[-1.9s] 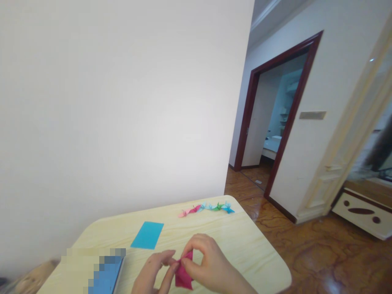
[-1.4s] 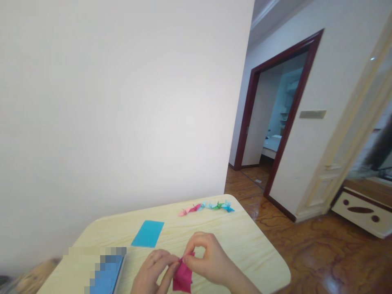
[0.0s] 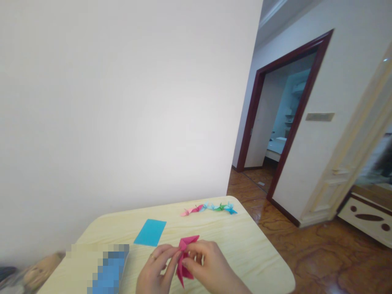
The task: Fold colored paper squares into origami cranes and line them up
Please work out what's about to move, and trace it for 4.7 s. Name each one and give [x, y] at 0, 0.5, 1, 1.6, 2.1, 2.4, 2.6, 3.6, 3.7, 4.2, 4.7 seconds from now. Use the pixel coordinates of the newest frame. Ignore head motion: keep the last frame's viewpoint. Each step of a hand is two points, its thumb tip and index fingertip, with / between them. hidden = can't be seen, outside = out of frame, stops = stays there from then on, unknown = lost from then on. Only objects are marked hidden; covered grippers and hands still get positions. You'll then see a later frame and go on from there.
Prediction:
magenta folded origami paper: [185, 257] [185, 275] [184, 277] [195, 275] [187, 251] [187, 255] [187, 258] [184, 259] [185, 263] [184, 264] [184, 259]
left hand: [180, 257]/[182, 253] [185, 259]/[184, 266] [183, 262]/[185, 265] [186, 275]/[191, 263] [179, 263]/[181, 250] [182, 265]/[182, 255] [182, 264]/[183, 257] [182, 264]/[180, 262] [182, 264]/[180, 262] [180, 265]/[182, 260] [181, 266]/[188, 266]
right hand: [186, 259]/[180, 260] [190, 255]/[186, 254] [188, 254]/[187, 256] [190, 240]/[188, 246] [188, 267]/[188, 258] [191, 260]/[187, 261] [194, 258]/[191, 258] [194, 258]/[190, 255] [194, 259]/[190, 248] [191, 261]/[191, 262] [192, 265]/[190, 268]

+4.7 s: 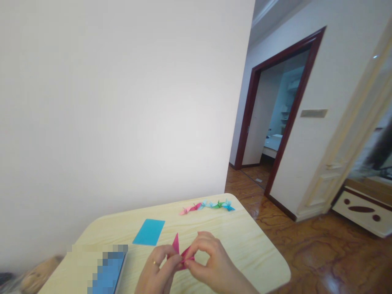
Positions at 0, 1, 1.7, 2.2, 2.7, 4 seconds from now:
magenta folded origami paper: [182, 256] [177, 256] [179, 249] [186, 250] [186, 250] [169, 260]
left hand: [178, 263]/[185, 263] [171, 254]/[172, 251] [175, 258]/[169, 246] [177, 264]/[178, 257] unknown
right hand: [189, 261]/[187, 264] [185, 260]/[184, 263] [189, 259]/[187, 262] [185, 260]/[180, 263] [187, 260]/[183, 257] [208, 226]/[206, 229]

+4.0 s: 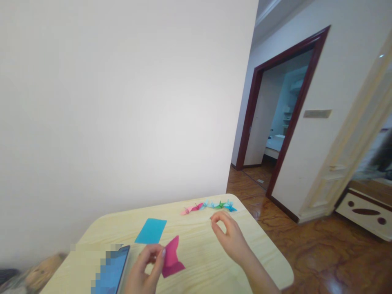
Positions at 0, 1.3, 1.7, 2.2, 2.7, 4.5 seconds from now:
magenta folded origami paper: [171, 259] [180, 249] [182, 261] [187, 273] [189, 272] [190, 271]
left hand: [171, 252]/[170, 255] [176, 256]/[175, 247] [179, 253]/[182, 249] [185, 257]/[188, 256] [185, 259]/[186, 260] [180, 272]/[185, 268]
right hand: [210, 226]/[208, 229] [179, 254]/[174, 262] [189, 253]/[184, 248] [189, 251]/[183, 253] [188, 246]/[183, 251] [186, 243]/[184, 244]

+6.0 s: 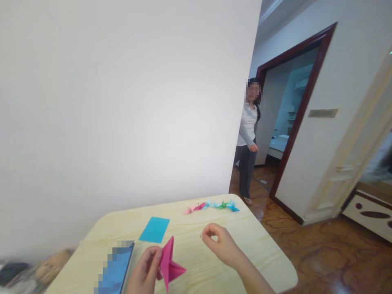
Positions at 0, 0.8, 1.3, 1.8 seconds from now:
magenta folded origami paper: [170, 265] [185, 253] stops
left hand: [165, 252]/[167, 256] [178, 258]/[182, 252] [184, 259]/[183, 252] [186, 260]/[184, 249]
right hand: [205, 238]/[201, 240] [188, 252]/[186, 255] [188, 253]/[189, 254] [190, 255]/[189, 255]

